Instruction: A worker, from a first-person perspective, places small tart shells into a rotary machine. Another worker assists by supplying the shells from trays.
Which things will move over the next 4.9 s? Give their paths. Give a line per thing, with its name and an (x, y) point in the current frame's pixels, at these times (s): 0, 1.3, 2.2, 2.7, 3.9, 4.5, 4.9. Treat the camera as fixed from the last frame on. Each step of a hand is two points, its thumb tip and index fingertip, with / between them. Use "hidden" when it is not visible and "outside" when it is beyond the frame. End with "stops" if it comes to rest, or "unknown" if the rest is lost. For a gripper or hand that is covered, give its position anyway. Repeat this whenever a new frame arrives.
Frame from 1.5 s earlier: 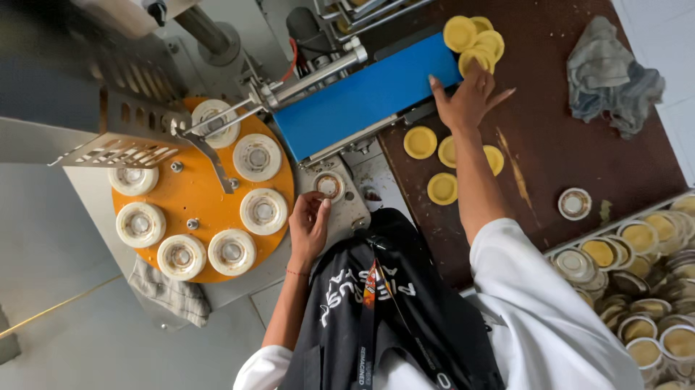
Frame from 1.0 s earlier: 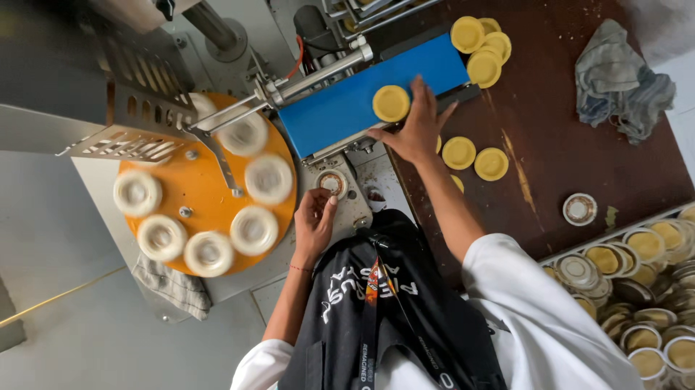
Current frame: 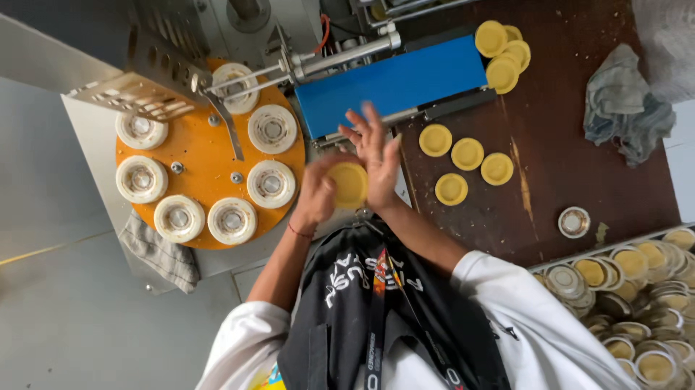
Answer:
yellow tart shell: (347, 184) (357, 185) (401, 180) (501, 227) stops
yellow tart shell: hidden hidden hidden hidden (441, 69) (334, 169) (325, 176)
left hand: (328, 182)/(362, 157) (338, 175)/(365, 149) (343, 162)/(346, 144) (343, 164)/(346, 162) (345, 183)/(340, 178) (319, 171)/(319, 155) (310, 169)/(310, 153)
right hand: (398, 137)/(370, 100) (419, 135)/(365, 102) (412, 161)/(406, 155) (489, 180)/(506, 166) (415, 93)/(466, 61) (342, 193)/(338, 140) (325, 178)/(318, 151)

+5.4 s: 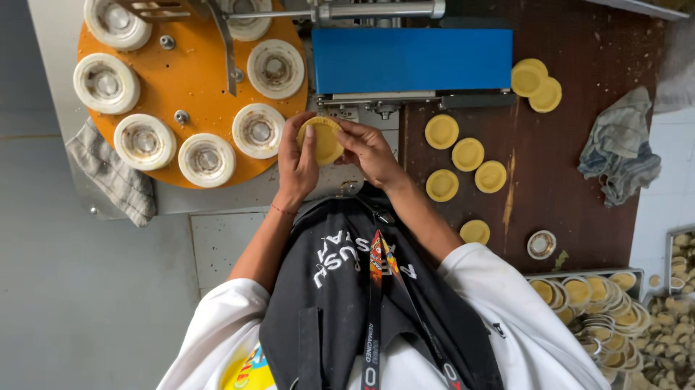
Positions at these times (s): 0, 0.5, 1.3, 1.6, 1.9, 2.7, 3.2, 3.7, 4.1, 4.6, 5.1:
yellow tart shell: (320, 140) (316, 140) (262, 130) (131, 111) (129, 87) (120, 33) (120, 33) (120, 33) (120, 33) hidden hidden
left hand: (304, 126)/(310, 111) (301, 132)/(306, 115) (246, 124)/(238, 101) (112, 107)/(98, 85) (101, 75)/(78, 59) (200, 144)/(152, 113) (313, 160)/(295, 119) (362, 165)/(353, 135) (380, 174)/(373, 144) (348, 205)/(354, 178) (297, 267)/(314, 244)
right hand: (337, 134)/(329, 118) (324, 148)/(319, 119) (332, 135)/(330, 118) (309, 148)/(312, 136) (279, 160)/(286, 147) (266, 171)/(276, 153) (464, 136)/(476, 121) (525, 84)/(518, 106) (427, 150)/(422, 162) (372, 180)/(376, 176) (320, 288)/(333, 287)

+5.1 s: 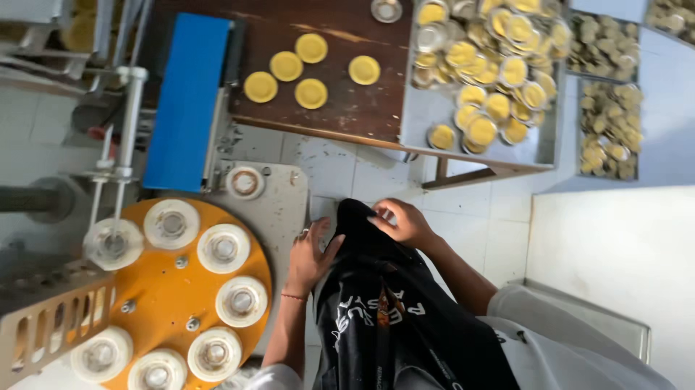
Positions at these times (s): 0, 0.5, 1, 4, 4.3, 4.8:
metal tart tin with dough: hidden (370, 216) (370, 216) (371, 248) (366, 238) (401, 177)
left hand: (344, 238)/(329, 220) (379, 250)/(358, 232) (450, 277)/(425, 256) (380, 245)/(364, 238) (373, 234)/(360, 231) (389, 184)/(392, 169)
right hand: (371, 221)/(373, 208) (414, 239)/(410, 219) (483, 255)/(480, 236) (483, 174)/(497, 167) (487, 169)/(499, 161) (503, 24)/outside

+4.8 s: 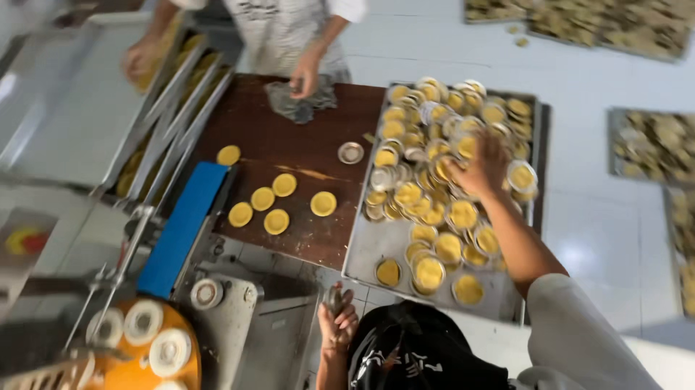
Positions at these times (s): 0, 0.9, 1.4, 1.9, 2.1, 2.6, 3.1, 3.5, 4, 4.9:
metal tart tin with dough: (335, 300) (319, 297) (228, 361) outside outside outside outside outside outside hidden
stack of tart tins: hidden (468, 146) (276, 277) (222, 376) outside outside (159, 361) outside (160, 358) hidden
left hand: (323, 304)/(336, 288) (321, 291)/(321, 289) (227, 352)/(226, 347) outside outside outside outside outside outside (265, 321)/(236, 317)
right hand: (447, 160)/(478, 134) (479, 130)/(470, 130) (283, 269)/(254, 263) (213, 358)/(205, 368) outside outside (151, 374)/(141, 365) outside outside/(141, 358) (352, 234)/(362, 214)

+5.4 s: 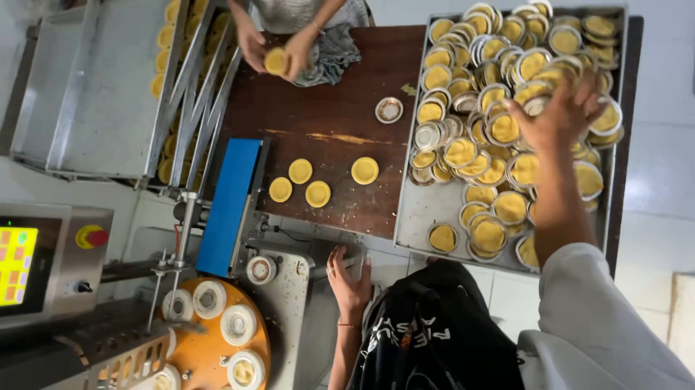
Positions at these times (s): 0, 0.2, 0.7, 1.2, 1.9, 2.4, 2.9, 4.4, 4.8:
stack of tart tins: (536, 105) (524, 111) (501, 143) (380, 215) (361, 225) (347, 241) (291, 305) (226, 376) hidden
stack of tart tins: hidden hidden hidden hidden (476, 117) (527, 99) (332, 195) (217, 333) hidden
left hand: (367, 263)/(346, 248) (366, 260)/(350, 248) (360, 247)/(341, 239) (365, 194)/(389, 189) (339, 213)/(360, 204) (326, 230)/(343, 221) (273, 309)/(277, 292) (239, 365)/(216, 363) (221, 386)/outside
right hand: (502, 105)/(564, 72) (495, 114)/(548, 80) (493, 131)/(501, 120) (375, 201)/(372, 178) (455, 130)/(480, 94) (529, 88)/(535, 85) (344, 180)/(321, 177) (224, 356)/(207, 343) (219, 257)/(213, 215)

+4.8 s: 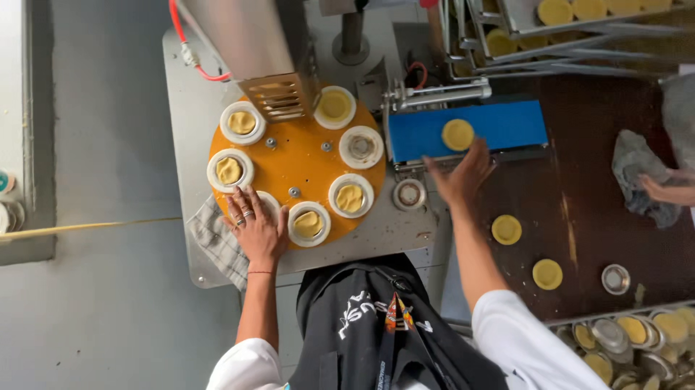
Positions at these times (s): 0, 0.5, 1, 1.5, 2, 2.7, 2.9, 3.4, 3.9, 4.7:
yellow tart shell: (457, 134) (493, 123) (358, 216) (402, 232) (434, 242) (468, 237) (519, 219) (537, 216) stops
yellow tart shell: hidden hidden hidden (341, 111) (341, 111) (341, 111) (341, 111) (506, 117) (413, 186) (385, 226)
left hand: (287, 209)/(248, 188) (289, 213)/(256, 194) (342, 209)/(346, 176) (373, 193)/(396, 195) (421, 197)/(434, 208) (458, 197)/(467, 193) (445, 225)/(446, 216) (409, 207)/(404, 200) (387, 185)/(394, 171) (373, 211)/(393, 203)
right hand: (426, 158)/(474, 137) (476, 128)/(517, 116) (352, 248)/(357, 191) (449, 217)/(417, 190) (482, 234)/(447, 206) (481, 224)/(477, 216) (494, 208)/(526, 197) (474, 130)/(524, 115) (409, 206)/(442, 156) (422, 219)/(413, 199)

